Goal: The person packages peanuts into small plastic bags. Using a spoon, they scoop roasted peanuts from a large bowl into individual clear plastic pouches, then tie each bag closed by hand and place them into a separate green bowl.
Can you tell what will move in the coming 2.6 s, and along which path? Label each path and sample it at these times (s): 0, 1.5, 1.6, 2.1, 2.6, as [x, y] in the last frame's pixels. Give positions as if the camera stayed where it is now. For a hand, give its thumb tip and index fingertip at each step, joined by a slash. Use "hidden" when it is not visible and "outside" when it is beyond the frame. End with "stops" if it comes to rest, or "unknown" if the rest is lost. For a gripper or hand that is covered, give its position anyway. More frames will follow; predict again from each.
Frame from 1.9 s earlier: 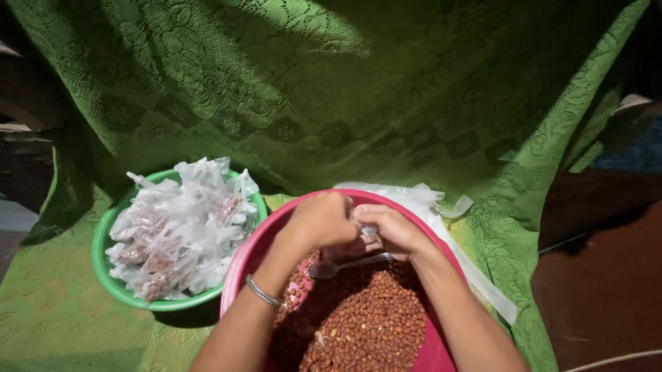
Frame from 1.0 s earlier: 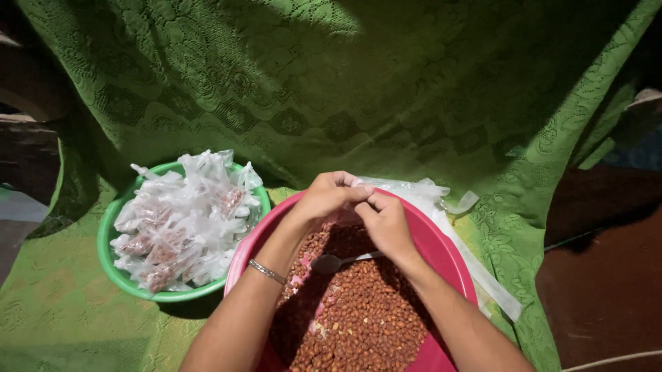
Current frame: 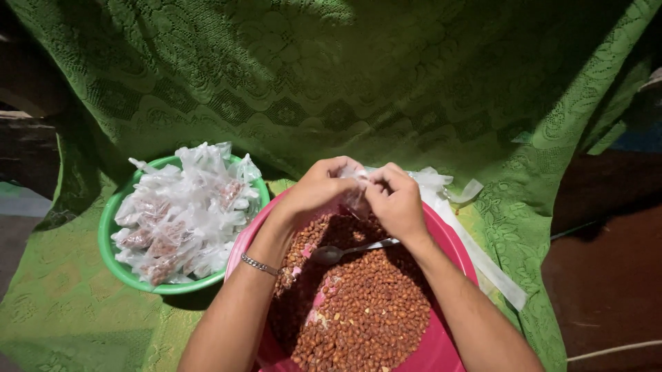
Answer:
small clear plastic bag of peanuts: [357, 192] [355, 191] [355, 189] [362, 185] [249, 162]
left hand: [365, 194]/[370, 185] [354, 166]/[355, 155] [355, 163]/[357, 155] [367, 188]/[369, 160] [242, 146]/[242, 140]
right hand: [366, 185]/[368, 187] [364, 186]/[366, 194] [357, 187]/[356, 188] [362, 181]/[364, 180] [360, 190]/[362, 175]

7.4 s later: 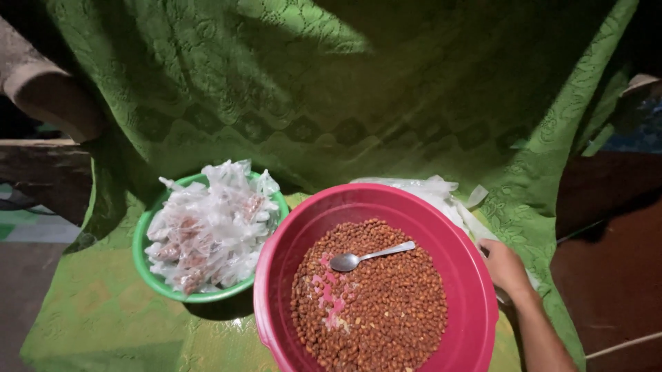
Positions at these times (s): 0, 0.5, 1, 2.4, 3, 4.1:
clear plastic pouch: [484, 238] [491, 180] [454, 166] [408, 167] [419, 179] [386, 198]
right hand: [464, 254]/[468, 247] [507, 212]/[505, 196] [471, 192]/[460, 190] [417, 168]/[418, 167] [399, 192]/[404, 195] [393, 192]/[392, 199]

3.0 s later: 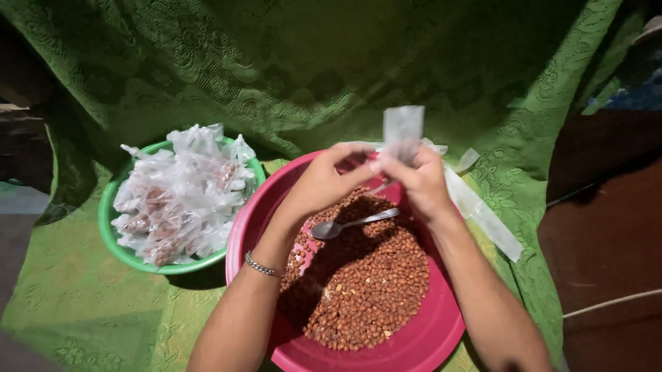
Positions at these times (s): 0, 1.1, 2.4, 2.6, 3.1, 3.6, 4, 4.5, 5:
clear plastic pouch: [400, 143] [363, 165] [326, 167] [324, 157] [312, 158] [319, 159] [327, 166] [348, 222] [355, 231]
metal spoon: [352, 224] [352, 224] [347, 226] [346, 226] [380, 200] [363, 250] [361, 262] [428, 239] [442, 219]
left hand: [381, 176]/[377, 158] [346, 133]/[351, 124] [340, 145]/[335, 143] [330, 139]/[329, 136] [313, 125]/[313, 126] [320, 131]/[320, 131] [334, 144]/[331, 139] [373, 205]/[371, 208] [379, 218]/[374, 218]
right hand: [380, 158]/[385, 160] [372, 158]/[371, 165] [360, 231]/[362, 224] [358, 228]/[358, 220] [405, 200]/[391, 208] [379, 240]/[380, 248] [376, 252]/[376, 255] [448, 241]/[446, 242] [466, 219]/[463, 220]

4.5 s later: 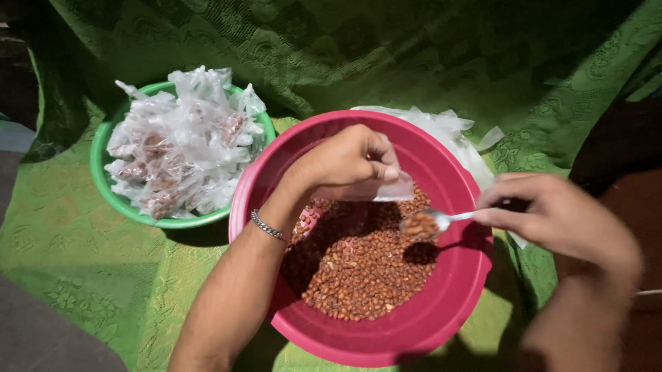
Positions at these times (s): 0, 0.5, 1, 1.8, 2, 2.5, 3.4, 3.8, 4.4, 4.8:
clear plastic pouch: [367, 191] [374, 201] [368, 194] [372, 184] [373, 178] [365, 173] [345, 154] [346, 153] [377, 145] [361, 119]
metal spoon: [455, 217] [473, 198] [467, 188] [458, 176] [466, 157] [467, 136] [460, 78] [406, 98] [444, 95] [452, 171]
left hand: [397, 176]/[394, 178] [401, 190]/[397, 190] [391, 183]/[391, 180] [401, 171]/[394, 166] [402, 160]/[399, 156] [401, 147]/[396, 147] [384, 101]/[380, 103] [377, 93]/[374, 91] [390, 104]/[388, 100] [371, 92]/[370, 93]
right hand: [475, 221]/[471, 223] [497, 200]/[492, 201] [486, 191]/[485, 193] [479, 175]/[484, 171] [486, 160]/[494, 151] [490, 133]/[501, 127] [476, 98]/[487, 91] [394, 117]/[399, 103] [432, 106]/[438, 98] [473, 178]/[470, 179]

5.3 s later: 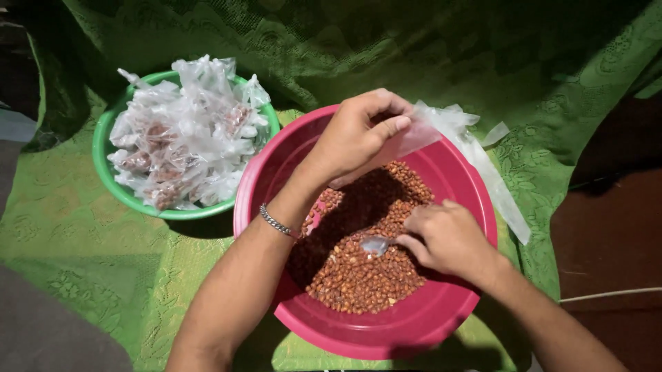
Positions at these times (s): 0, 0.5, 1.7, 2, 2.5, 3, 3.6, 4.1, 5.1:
clear plastic pouch: [391, 148] [397, 149] [389, 157] [390, 156] [373, 151] [374, 131] [368, 122] [407, 103] [377, 122]
metal spoon: [393, 242] [417, 226] [491, 137] [483, 128] [486, 100] [394, 207] [378, 230] stops
left hand: [410, 121]/[411, 118] [411, 131]/[408, 131] [417, 135]/[411, 131] [417, 130]/[411, 133] [412, 112]/[410, 114] [393, 90]/[392, 80] [377, 75]/[380, 60] [397, 107]/[397, 136] [377, 118]/[370, 129]
right hand: [401, 240]/[410, 233] [432, 227]/[441, 231] [517, 138]/[535, 141] [506, 127]/[529, 128] [506, 98]/[538, 111] [409, 206]/[417, 200] [373, 115]/[378, 119] [430, 68]/[426, 89] [375, 130]/[373, 128]

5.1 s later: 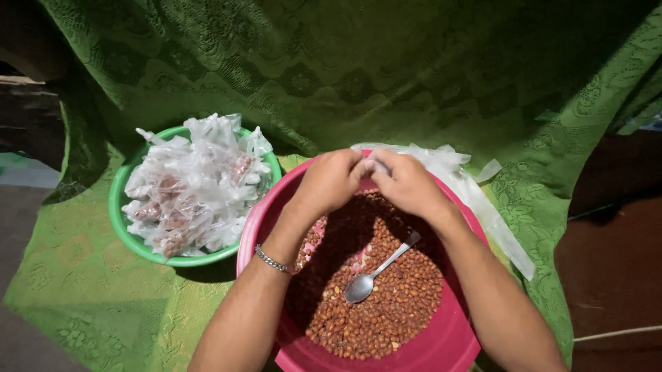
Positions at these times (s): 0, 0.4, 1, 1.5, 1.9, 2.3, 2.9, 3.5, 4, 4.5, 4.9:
clear plastic pouch: [370, 167] [366, 154] [364, 159] [360, 200] [354, 189] [358, 178] [360, 168] [363, 170] [362, 169] [366, 174] [362, 179]
left hand: [369, 165]/[363, 174] [360, 149]/[365, 167] [371, 154]/[375, 142] [365, 195]/[363, 189] [354, 184]/[353, 191] [359, 158]/[357, 159] [369, 162]/[371, 160] [373, 167]/[372, 163] [370, 151]/[373, 153] [374, 171]/[383, 147] [364, 155]/[365, 149]
right hand: [369, 174]/[367, 172] [381, 154]/[378, 164] [376, 161]/[371, 163] [369, 170]/[373, 185] [362, 169]/[359, 180] [359, 168]/[360, 179] [366, 170]/[364, 157] [369, 166]/[370, 166] [367, 162]/[369, 166] [376, 161]/[384, 162] [363, 177]/[368, 178]

